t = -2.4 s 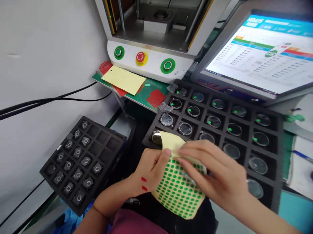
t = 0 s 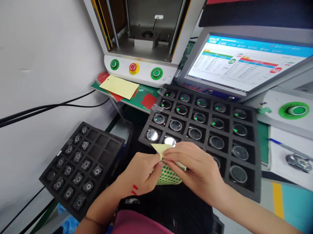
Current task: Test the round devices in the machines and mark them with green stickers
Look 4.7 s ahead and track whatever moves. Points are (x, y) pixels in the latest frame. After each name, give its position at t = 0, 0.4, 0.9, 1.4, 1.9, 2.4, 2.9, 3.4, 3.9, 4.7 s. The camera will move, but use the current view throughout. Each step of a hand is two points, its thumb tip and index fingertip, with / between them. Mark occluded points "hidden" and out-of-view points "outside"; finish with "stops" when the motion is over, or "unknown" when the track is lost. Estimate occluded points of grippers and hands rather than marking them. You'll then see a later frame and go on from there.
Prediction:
yellow sheet of green dot stickers: (169, 169) (169, 172) (160, 176) (166, 172) (172, 171) (175, 180) (174, 172) (177, 169) (178, 185) (185, 192)
green dot sticker: hidden (163, 164) (177, 127) (174, 125) stops
green dot sticker: hidden hidden hidden hidden hidden (168, 166) (196, 134) (194, 131) stops
left hand: (162, 163)/(158, 173) (163, 166)/(159, 176) (160, 161)/(152, 173) (162, 156)/(152, 170) (172, 174)/(169, 179) (173, 171)/(169, 179) (168, 166)/(162, 176) (170, 165)/(163, 174) (169, 160)/(161, 177) (175, 168)/(172, 175)
right hand: (166, 159)/(165, 160) (168, 164)/(166, 164) (177, 124)/(178, 128) (175, 122)/(179, 123) (173, 164)/(167, 162) (179, 170)/(174, 168) (195, 132)/(196, 136) (191, 138)/(190, 137) (177, 167)/(175, 165) (221, 141)/(220, 145)

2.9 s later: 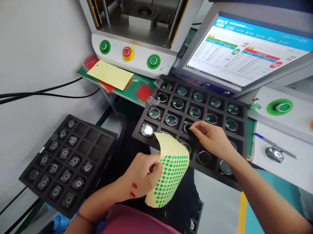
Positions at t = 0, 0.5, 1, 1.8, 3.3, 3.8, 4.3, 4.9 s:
yellow sheet of green dot stickers: (170, 171) (173, 169) (175, 187) (181, 192) hidden hidden (206, 174) (193, 167)
left hand: (163, 165)/(157, 175) (166, 165)/(158, 174) (165, 160)/(156, 178) (172, 168)/(167, 174) unknown
right hand: (190, 128)/(190, 131) (188, 135)/(187, 134) (173, 166)/(172, 165) (214, 136)/(212, 140) unknown

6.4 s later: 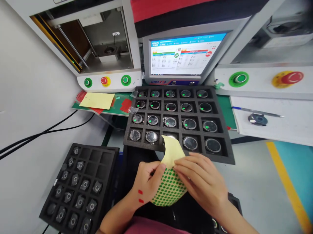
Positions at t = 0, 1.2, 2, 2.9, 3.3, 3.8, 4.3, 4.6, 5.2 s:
yellow sheet of green dot stickers: (170, 174) (172, 172) (168, 169) (168, 161) (166, 166) (166, 169) (156, 160) (139, 149) (146, 146)
green dot sticker: (174, 166) (211, 147) stops
green dot sticker: hidden hidden (176, 170) (188, 145) stops
green dot sticker: hidden hidden hidden hidden hidden (171, 168) (178, 163) (170, 143) hidden
left hand: (166, 163)/(157, 181) (164, 160)/(160, 177) (172, 171)/(180, 175) (164, 163)/(164, 178) (166, 164)/(168, 179) (166, 167)/(171, 182) (152, 157)/(158, 170) (133, 148)/(136, 161) (140, 152)/(149, 162)
right hand: (178, 168)/(174, 169) (219, 141)/(221, 139) (180, 171)/(175, 172) (191, 138)/(195, 140) (176, 167)/(171, 164) (174, 167)/(173, 170) (180, 160)/(177, 163) (172, 142)/(171, 144) (162, 150)/(158, 146)

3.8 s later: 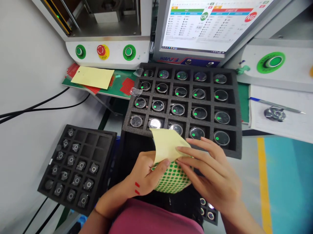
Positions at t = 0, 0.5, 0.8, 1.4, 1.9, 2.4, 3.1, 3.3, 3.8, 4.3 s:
yellow sheet of green dot stickers: (170, 161) (155, 148) (134, 133) (139, 130) (144, 142) (115, 130) (112, 126) (113, 132) (122, 138) (119, 137)
green dot sticker: (177, 160) (187, 156) (176, 132) hidden hidden hidden hidden hidden hidden hidden
green dot sticker: hidden hidden hidden hidden (164, 151) (166, 129) (149, 124) hidden hidden hidden
left hand: (172, 160)/(174, 174) (155, 147)/(159, 160) (132, 135)/(134, 149) (142, 141)/(150, 151) (148, 149)/(161, 153) (114, 132)/(118, 130) (115, 135)/(118, 135) (121, 139)/(128, 138) (128, 143)/(140, 143) (126, 143)/(134, 147)
right hand: (181, 159)/(179, 162) (188, 152)/(185, 156) (177, 131)/(176, 133) (168, 140)/(165, 135) (165, 148)/(162, 150) (167, 129)/(166, 131) (153, 122)/(155, 121) (149, 133)/(147, 131) (151, 142)/(149, 144) (149, 141)/(147, 141)

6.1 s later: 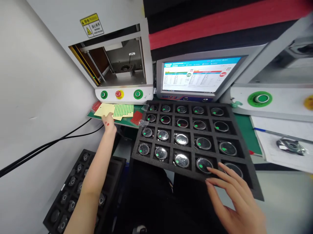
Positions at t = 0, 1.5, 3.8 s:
yellow sheet of green dot stickers: (121, 111) (130, 110) (130, 110)
small clear plastic film: (143, 123) (183, 186) (153, 103)
left hand: (112, 109)/(109, 107) (179, 180)/(179, 187) (161, 102)/(157, 108)
right hand: (207, 184)/(206, 183) (191, 185)/(189, 192) outside

